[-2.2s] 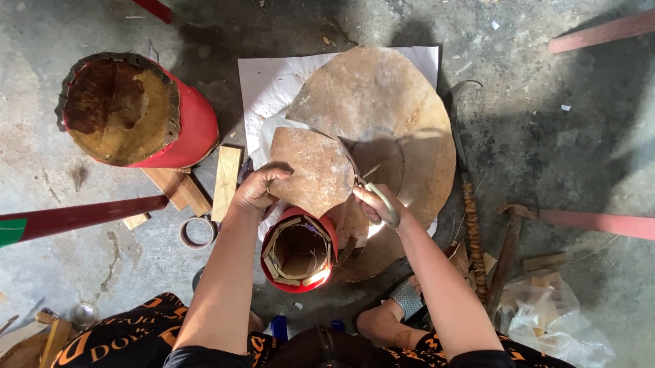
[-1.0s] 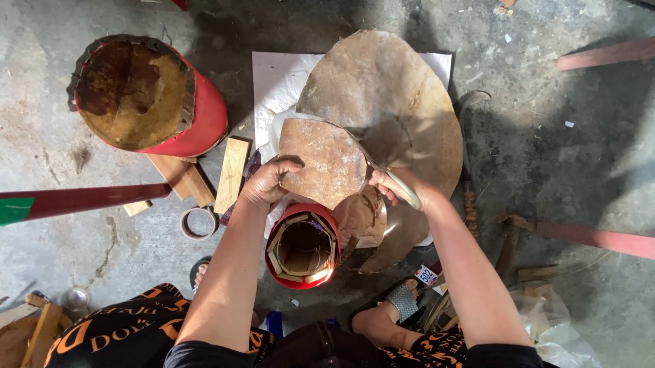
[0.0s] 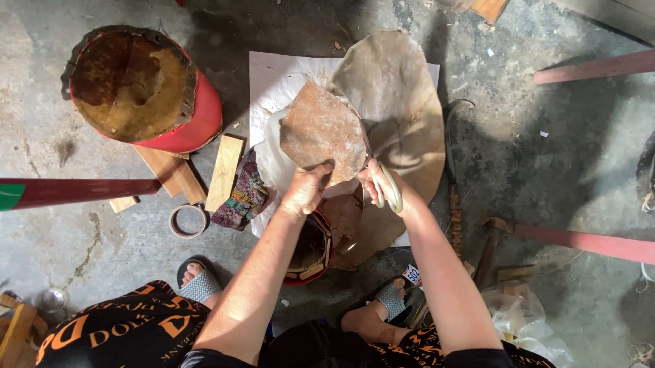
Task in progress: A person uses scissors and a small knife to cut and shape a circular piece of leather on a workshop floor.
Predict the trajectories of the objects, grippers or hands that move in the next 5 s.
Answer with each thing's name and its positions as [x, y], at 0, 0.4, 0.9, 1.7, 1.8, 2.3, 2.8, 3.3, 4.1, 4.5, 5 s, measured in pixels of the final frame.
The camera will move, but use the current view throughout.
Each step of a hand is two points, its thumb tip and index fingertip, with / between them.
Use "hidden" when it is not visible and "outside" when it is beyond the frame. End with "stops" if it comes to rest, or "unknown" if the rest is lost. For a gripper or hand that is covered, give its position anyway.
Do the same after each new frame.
small rounded leather piece: [323, 133] [331, 140] [335, 140] [342, 143] [344, 147] [344, 144] [351, 153] [323, 187] [302, 242] [328, 231] [316, 241]
large leather sheet with a drawn circle: [397, 133] [402, 132] [406, 137] [411, 140] [414, 143] [414, 143] [433, 147] [488, 138] [468, 150] stops
large metal scissors: [378, 174] [383, 177] [386, 177] [398, 175] [399, 176] [398, 174] [441, 125] [594, 135] [374, 246] [390, 254] [376, 257]
left hand: [333, 166]/[328, 153] [341, 174]/[336, 163] [344, 172]/[341, 162] [347, 176]/[344, 165] [346, 178]/[343, 167] [345, 178]/[343, 164] [346, 189]/[348, 171] [298, 209]/[303, 195] [281, 227]/[278, 221] [250, 216]/[250, 205] [268, 225]/[266, 209]
right hand: [371, 162]/[360, 178] [374, 165]/[376, 184] [373, 163]/[371, 184] [385, 163]/[390, 186] [383, 163]/[385, 183] [380, 159]/[388, 183] [424, 125]/[431, 133] [562, 135]/[578, 122] [345, 244]/[357, 240] [359, 254]/[367, 252] [362, 275]/[360, 255]

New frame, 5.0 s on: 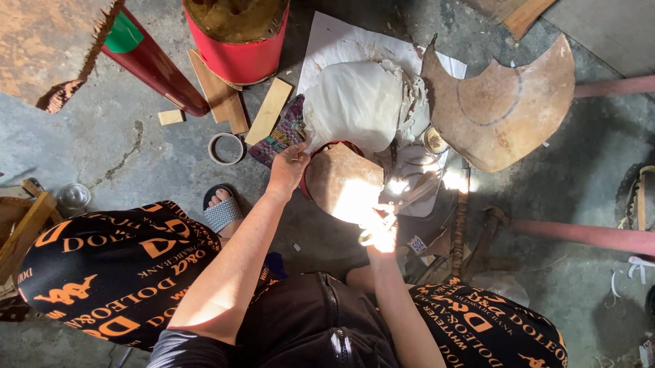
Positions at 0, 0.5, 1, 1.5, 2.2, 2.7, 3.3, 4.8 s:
large metal scissors: [394, 210] [391, 210] [390, 210] [389, 209] [384, 207] [373, 200] [372, 198] [391, 185]
left hand: [307, 155]/[307, 143] [309, 163]/[312, 148] [312, 164]/[314, 148] [310, 161]/[313, 147] [305, 152]/[308, 136] [308, 151]/[311, 133] [301, 149]/[306, 126] [310, 152]/[309, 139]
right hand: [378, 225]/[378, 207] [373, 213]/[365, 201] [373, 211]/[368, 200] [373, 212]/[371, 201] [370, 216]/[370, 206] [356, 213]/[364, 206] [364, 208]/[365, 206] [374, 190]/[374, 187]

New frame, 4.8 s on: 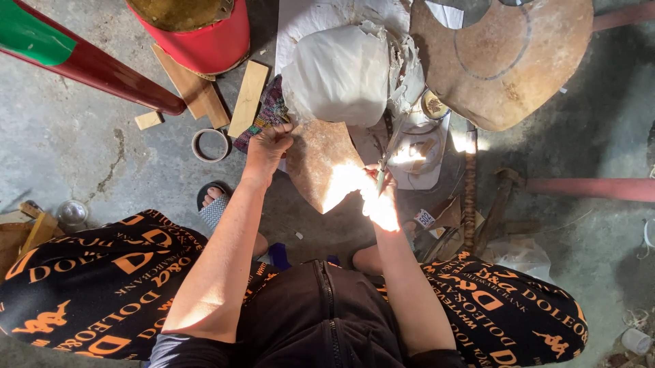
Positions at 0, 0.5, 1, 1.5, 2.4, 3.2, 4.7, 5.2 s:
large metal scissors: [385, 164] [385, 168] [384, 169] [385, 170] stops
left hand: [293, 139]/[291, 125] [294, 140]/[295, 125] [293, 142]/[292, 127] [293, 140]/[292, 125] [293, 139]/[290, 126] [297, 143]/[301, 138] stops
right hand: [367, 171]/[367, 167] [377, 176]/[370, 172] [378, 178]/[364, 175] [377, 182]/[364, 178] [375, 180]/[364, 175] [387, 185]/[375, 177] [385, 177]/[371, 174] [383, 178]/[370, 173]

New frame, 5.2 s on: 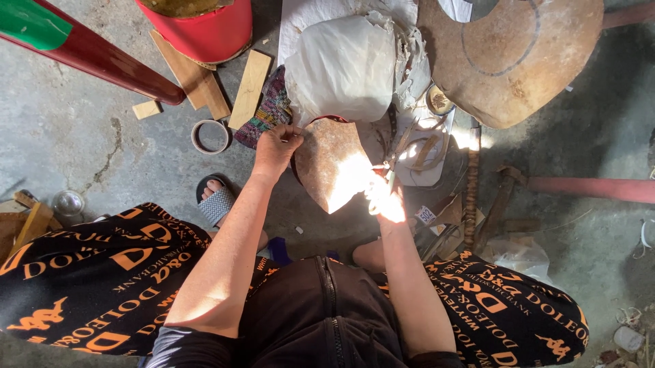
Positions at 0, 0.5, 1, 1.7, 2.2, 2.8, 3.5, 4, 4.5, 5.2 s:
small rounded leather piece: [332, 164] [327, 159] [328, 160] [329, 158] [329, 157] [345, 140] [344, 165] [360, 171] stops
large metal scissors: [392, 169] [389, 167] [388, 166] [388, 165] [388, 165] [411, 179] [400, 211] [401, 212] [400, 214] [395, 215]
left hand: [301, 138]/[300, 133] [298, 134]/[300, 124] [296, 136]/[297, 125] [298, 134]/[298, 127] [293, 131]/[295, 126] [339, 146]/[335, 128] [321, 169]/[327, 146] [338, 174]/[346, 152] [346, 177]/[348, 158] [349, 181]/[350, 158]
right hand: [386, 173]/[374, 168] [387, 171]/[372, 166] [386, 171]/[372, 165] [382, 172]/[370, 167] [377, 172]/[370, 166] [384, 171]/[387, 166] [377, 237]/[394, 224] [387, 233]/[398, 215] [383, 229]/[385, 214] [380, 237]/[380, 209]

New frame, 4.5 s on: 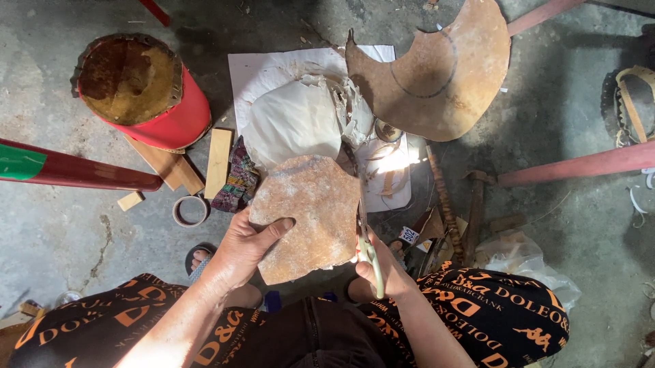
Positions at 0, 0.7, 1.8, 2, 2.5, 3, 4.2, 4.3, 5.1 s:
small rounded leather piece: [306, 218] [306, 217] [308, 219] [308, 218] [313, 221] [314, 222] [329, 233] [329, 232] [325, 243]
large metal scissors: [366, 241] [368, 244] [372, 249] [371, 247] [374, 243] [375, 244] [387, 243] [386, 241] [400, 219]
left hand: [292, 222]/[290, 206] [297, 225]/[293, 205] [300, 228]/[298, 211] [302, 226]/[300, 211] [299, 227]/[300, 215] [301, 229]/[303, 215] [320, 232]/[323, 213] [319, 232]/[322, 213] [312, 246]/[318, 226]
right hand: [353, 260]/[355, 245] [357, 268]/[355, 241] [358, 245]/[358, 257] [356, 244]/[360, 257] [364, 239]/[365, 244] [362, 240]/[367, 251] [373, 239]/[376, 249] [372, 236]/[372, 247] [390, 217]/[386, 245]

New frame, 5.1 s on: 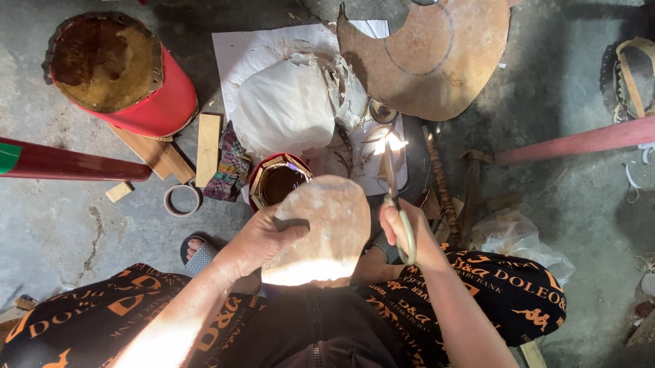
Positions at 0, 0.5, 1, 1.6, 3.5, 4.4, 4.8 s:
small rounded leather piece: [318, 231] [326, 226] [277, 174] [253, 161] [295, 188] [293, 187] [298, 190]
large metal scissors: [395, 204] [416, 175] [387, 183] [339, 219] [352, 227] [357, 220] [365, 219]
left hand: [305, 235]/[311, 215] [272, 189]/[298, 178] [311, 179]/[291, 184] [285, 178]/[314, 160] [301, 218]/[327, 204] [299, 211]/[327, 203] [297, 209]/[325, 205]
right hand: [384, 203]/[381, 231] [378, 180]/[379, 169] [358, 193]/[359, 176] [337, 253]/[317, 223] [343, 221]/[332, 205] [345, 213]/[342, 238] [355, 211]/[345, 230]

